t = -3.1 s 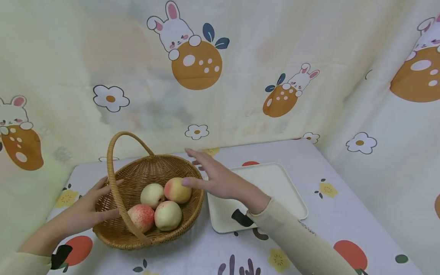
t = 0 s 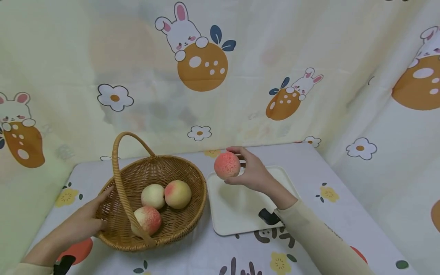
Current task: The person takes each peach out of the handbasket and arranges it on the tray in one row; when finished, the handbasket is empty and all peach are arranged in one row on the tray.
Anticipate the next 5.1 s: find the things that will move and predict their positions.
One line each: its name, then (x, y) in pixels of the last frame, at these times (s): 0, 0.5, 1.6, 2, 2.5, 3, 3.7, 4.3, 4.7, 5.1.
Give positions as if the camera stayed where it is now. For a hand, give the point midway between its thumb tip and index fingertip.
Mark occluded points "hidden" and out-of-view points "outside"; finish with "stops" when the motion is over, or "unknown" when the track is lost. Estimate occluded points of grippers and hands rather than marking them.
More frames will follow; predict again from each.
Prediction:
pink and cream peach: (227, 166) (225, 190) stops
yellow peach with red tip: (178, 194) (178, 194) (178, 194) (177, 194) (176, 195) (175, 196) (202, 162) (245, 175) (246, 189) (244, 189)
right hand: (232, 165) (229, 190) (195, 165) (180, 182) (183, 190) (183, 195) (209, 158) (249, 172) (251, 185) (249, 186)

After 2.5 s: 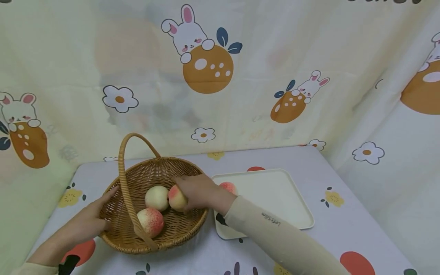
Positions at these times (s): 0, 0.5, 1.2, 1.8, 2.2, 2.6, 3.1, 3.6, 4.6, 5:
yellow peach with red tip: (179, 197) (179, 198) (207, 165) (250, 178) (251, 192) stops
pink and cream peach: (157, 198) (157, 198) (157, 198) (157, 198) (157, 198) (157, 198) (157, 198) (157, 198) (165, 198) (168, 192)
right hand: (186, 193) (187, 197) (214, 161) (253, 175) (256, 188) (253, 189) (228, 168) (175, 163) (171, 196) (173, 189)

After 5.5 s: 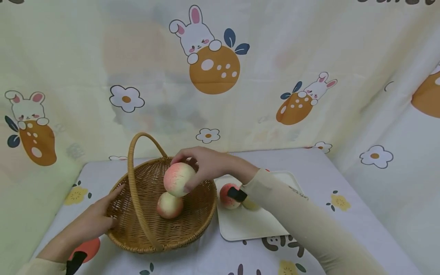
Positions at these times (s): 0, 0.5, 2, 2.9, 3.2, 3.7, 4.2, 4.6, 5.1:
pink and cream peach: (179, 179) (240, 176) (274, 195) stops
pink and cream peach: (170, 205) (170, 205) (170, 205) (170, 205) (170, 205) (168, 208) (166, 186) (203, 174) (280, 165)
right hand: (188, 176) (246, 175) (277, 185) (173, 177) (171, 190) (177, 207) (174, 190) (208, 175) (279, 167)

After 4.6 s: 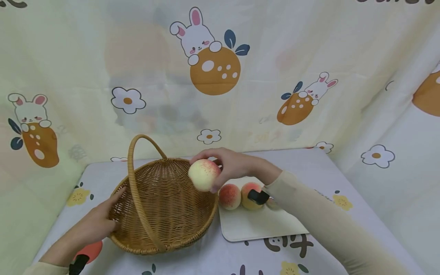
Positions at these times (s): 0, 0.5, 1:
pink and cream peach: (204, 175) (280, 165) (301, 188)
right hand: (209, 175) (280, 167) (302, 187)

